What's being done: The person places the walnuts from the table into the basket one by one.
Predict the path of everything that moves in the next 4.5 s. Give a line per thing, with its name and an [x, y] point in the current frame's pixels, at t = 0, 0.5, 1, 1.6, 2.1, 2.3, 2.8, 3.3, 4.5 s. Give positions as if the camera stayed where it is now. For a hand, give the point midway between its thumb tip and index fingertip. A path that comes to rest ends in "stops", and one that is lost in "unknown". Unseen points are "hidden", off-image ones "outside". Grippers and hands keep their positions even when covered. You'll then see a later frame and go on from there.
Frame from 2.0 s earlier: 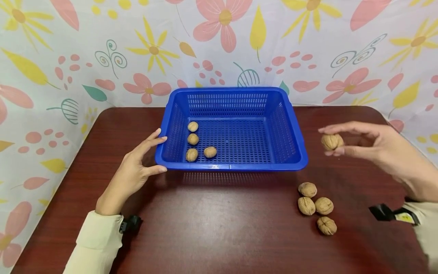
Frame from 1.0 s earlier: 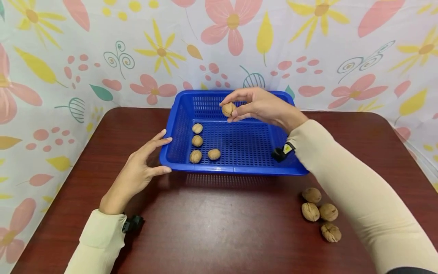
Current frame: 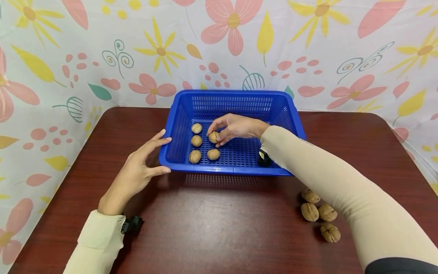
brown walnut: [328, 212] [328, 212] [328, 212] [328, 212] [328, 212] [328, 212] [327, 210] [337, 185] [238, 91]
right hand: [220, 137] [218, 141] [229, 122] [326, 149] [346, 200] [341, 204] [334, 205] [345, 180] [245, 87]

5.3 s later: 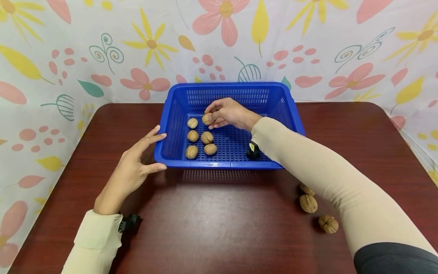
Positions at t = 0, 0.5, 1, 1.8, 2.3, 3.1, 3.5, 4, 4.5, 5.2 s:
brown walnut: [328, 224] [328, 224] [328, 224] [328, 224] [328, 224] [328, 224] [329, 219] [337, 192] [309, 131] [235, 103]
right hand: [213, 116] [213, 119] [212, 119] [242, 97] [323, 163] [335, 216] [336, 217] [343, 191] [316, 128] [240, 101]

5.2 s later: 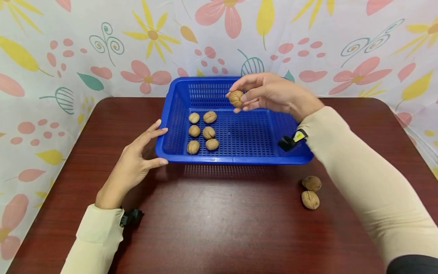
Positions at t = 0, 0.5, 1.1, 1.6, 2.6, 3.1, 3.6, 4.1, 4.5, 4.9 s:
brown walnut: [237, 98] [222, 121] [227, 138] [229, 142] [225, 150] stops
brown walnut: [311, 183] [311, 183] [311, 183] [311, 183] [311, 183] [311, 183] [311, 183] [311, 183] [313, 183] [330, 165]
right hand: [242, 96] [228, 119] [233, 136] [235, 140] [253, 112] [338, 145] [331, 178] [320, 181] [322, 181] [339, 162]

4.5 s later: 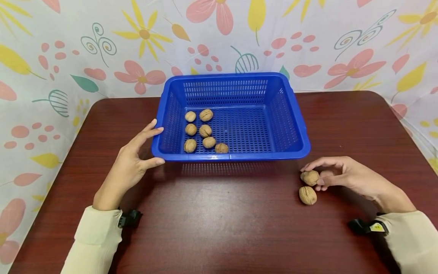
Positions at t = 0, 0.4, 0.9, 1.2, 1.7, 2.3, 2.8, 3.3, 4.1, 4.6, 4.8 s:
brown walnut: [310, 177] [326, 159] [312, 100] [264, 78] [220, 89] [221, 120] [222, 126] stops
right hand: [319, 175] [335, 156] [323, 97] [272, 76] [228, 86] [228, 118] [230, 124] [228, 123] [278, 99] [333, 161] [328, 180]

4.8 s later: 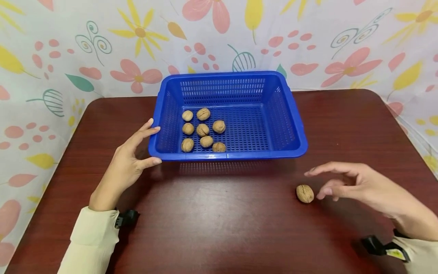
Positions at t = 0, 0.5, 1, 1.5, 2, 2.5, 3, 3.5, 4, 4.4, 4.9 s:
brown walnut: [305, 193] [304, 194] [306, 193] [299, 155] [246, 91] [220, 89] [219, 107] [219, 111] stops
right hand: [326, 180] [313, 191] [314, 190] [306, 151] [251, 90] [226, 87] [226, 103] [226, 108] [225, 109] [225, 106] [245, 85]

